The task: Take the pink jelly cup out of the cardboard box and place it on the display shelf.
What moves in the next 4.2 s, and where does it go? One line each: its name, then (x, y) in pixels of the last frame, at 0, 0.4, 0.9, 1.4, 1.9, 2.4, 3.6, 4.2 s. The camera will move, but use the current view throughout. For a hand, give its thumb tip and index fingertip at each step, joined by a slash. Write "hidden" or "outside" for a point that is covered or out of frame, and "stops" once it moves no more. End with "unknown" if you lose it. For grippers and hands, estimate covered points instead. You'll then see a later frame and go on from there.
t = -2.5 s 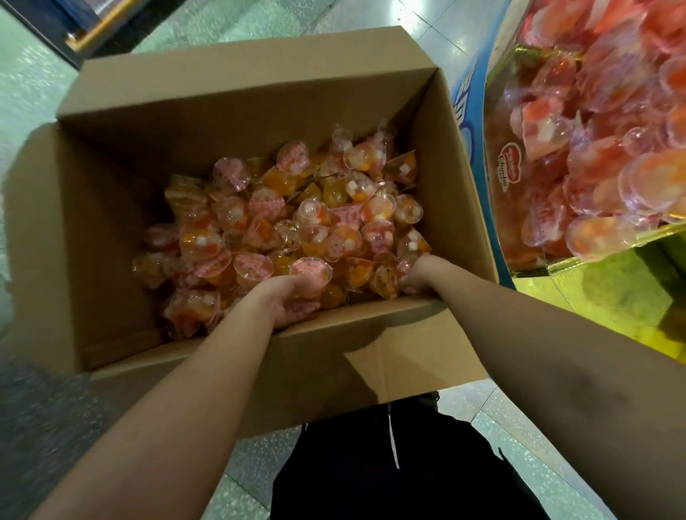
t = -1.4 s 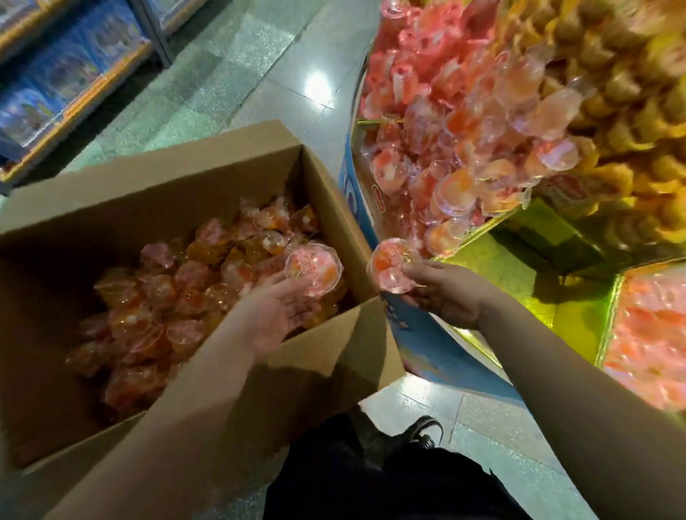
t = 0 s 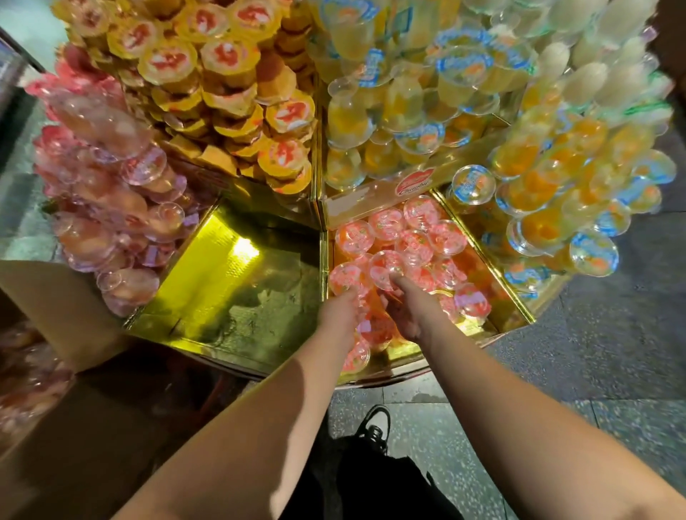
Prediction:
pink jelly cup: (386, 269) (380, 263) (379, 258) stops
pink jelly cup: hidden hidden hidden hidden hidden hidden (20, 406) outside
pink jelly cup: hidden hidden hidden hidden hidden hidden (94, 370) (22, 374)
left hand: (358, 287)/(362, 295) (355, 280)/(361, 286) (346, 274)/(348, 283) (355, 281)/(359, 290) (154, 304)/(156, 306) outside (26, 406)/(19, 408) outside
right hand: (388, 277)/(381, 284) (381, 269)/(374, 277) (381, 265)/(381, 276) (376, 273)/(379, 291) (257, 257)/(265, 263) outside (76, 363)/(92, 365) outside/(41, 361)

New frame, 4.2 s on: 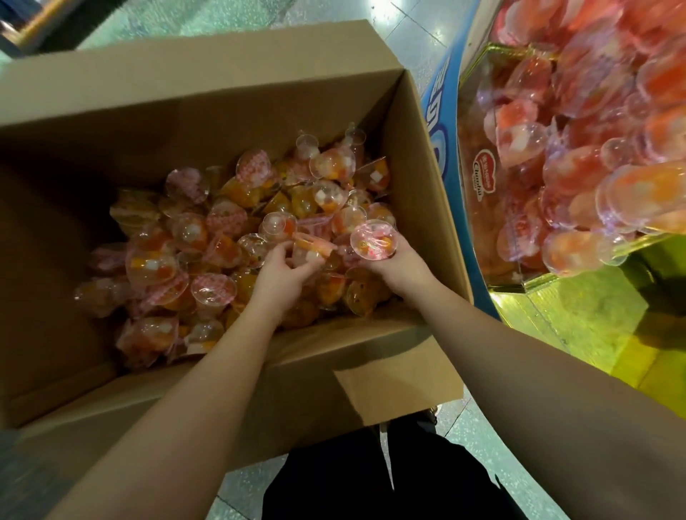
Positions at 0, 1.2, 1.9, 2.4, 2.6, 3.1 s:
pink jelly cup: (311, 251) outside outside outside outside outside
pink jelly cup: (374, 240) outside outside outside outside outside
left hand: (320, 254)/(293, 236) outside outside outside outside outside
right hand: (350, 255)/(376, 229) outside outside outside outside outside

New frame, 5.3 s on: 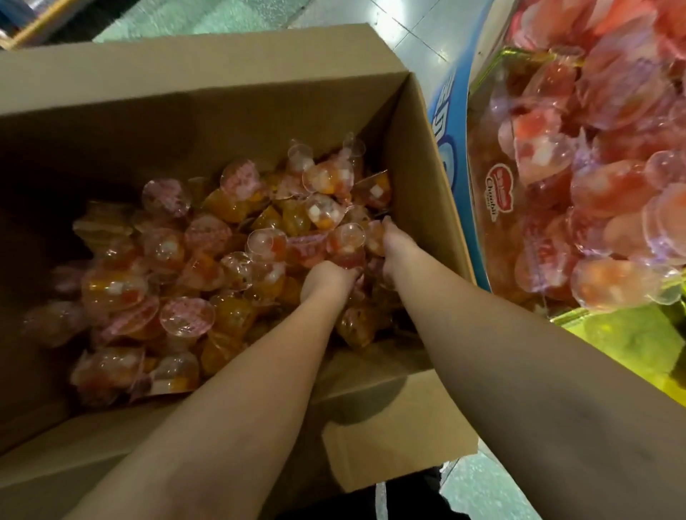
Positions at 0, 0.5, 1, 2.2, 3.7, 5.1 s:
pink jelly cup: (348, 261) (345, 268) (450, 350) outside outside hidden
pink jelly cup: (377, 236) (383, 236) (545, 314) outside outside hidden
left hand: (357, 263)/(352, 286) (357, 268)/(345, 276) (490, 406)/(411, 283) outside outside (359, 359)/(361, 350)
right hand: (381, 220)/(370, 234) (373, 231)/(378, 250) (499, 377)/(488, 277) outside outside (553, 363)/(539, 337)

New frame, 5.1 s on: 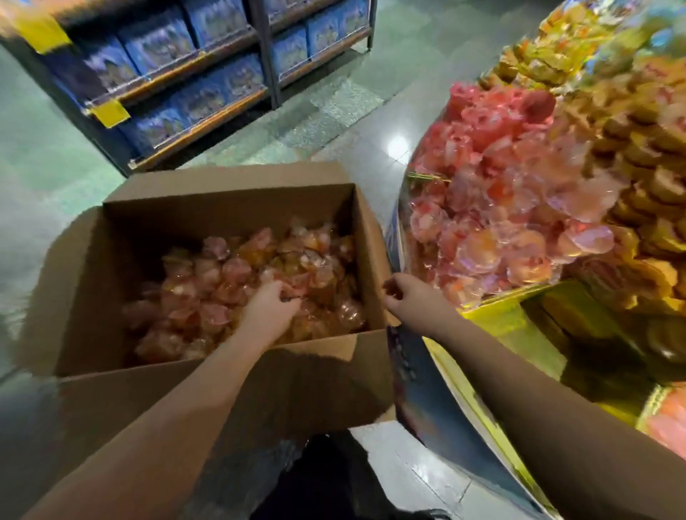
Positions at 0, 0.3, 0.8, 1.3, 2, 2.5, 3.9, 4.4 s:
pink jelly cup: hidden (270, 277) (270, 277) (271, 274) (300, 244) (544, 327) outside outside
pink jelly cup: hidden (321, 278) (321, 278) (322, 278) (363, 260) (613, 373) outside outside
left hand: (296, 296)/(297, 291) (250, 295)/(247, 288) (271, 266)/(251, 265) (277, 267)/(270, 273) (298, 255)/(297, 238) (557, 389)/(549, 306) outside outside
right hand: (381, 296)/(385, 293) (331, 271)/(337, 271) (319, 253)/(318, 275) (315, 263)/(315, 278) (343, 281)/(359, 251) (587, 405)/(616, 358) outside outside

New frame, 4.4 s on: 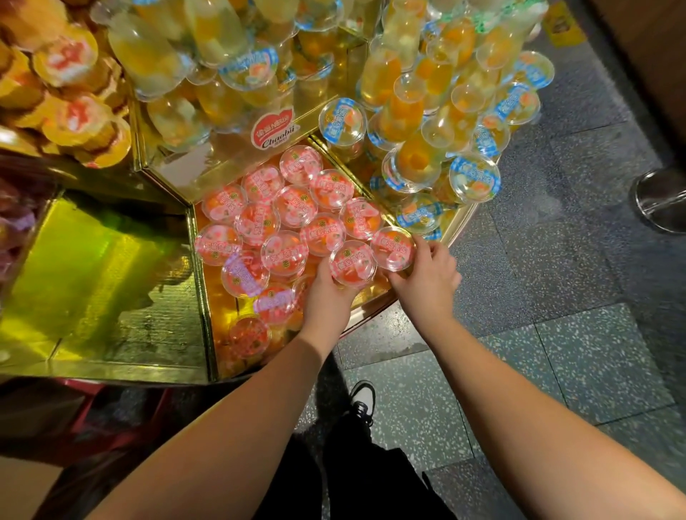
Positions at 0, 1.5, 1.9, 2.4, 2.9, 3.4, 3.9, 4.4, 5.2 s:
pink jelly cup: outside outside outside outside outside outside outside outside (249, 334)
pink jelly cup: outside outside outside outside outside outside outside outside (318, 327)
left hand: (365, 279)/(339, 255) outside outside outside outside outside outside outside (266, 362)/(238, 317)
right hand: (387, 272)/(416, 237) outside outside outside outside outside outside outside (291, 346)/(327, 309)

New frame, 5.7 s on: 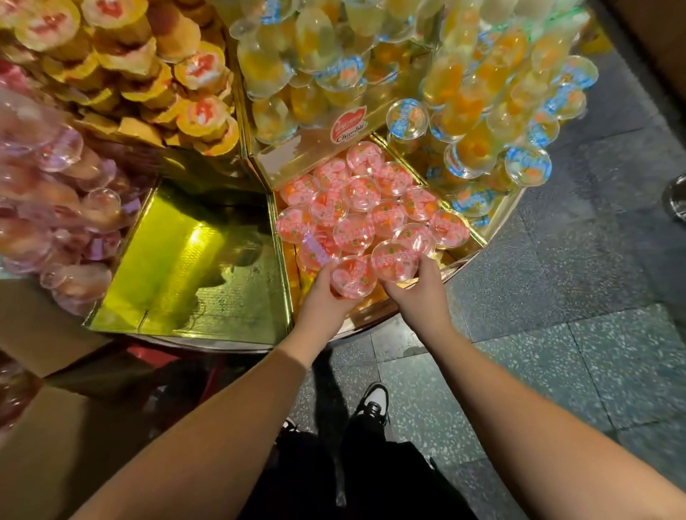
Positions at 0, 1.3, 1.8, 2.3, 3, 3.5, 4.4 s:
pink jelly cup: (394, 261) (380, 258) (382, 259) hidden hidden hidden hidden
left hand: (366, 296)/(342, 261) (358, 288)/(336, 278) (353, 303)/(331, 281) (96, 335)/(90, 324) outside outside outside
right hand: (379, 275)/(404, 255) (372, 270)/(401, 272) (380, 281)/(407, 281) (179, 272)/(187, 242) outside outside/(14, 401) outside

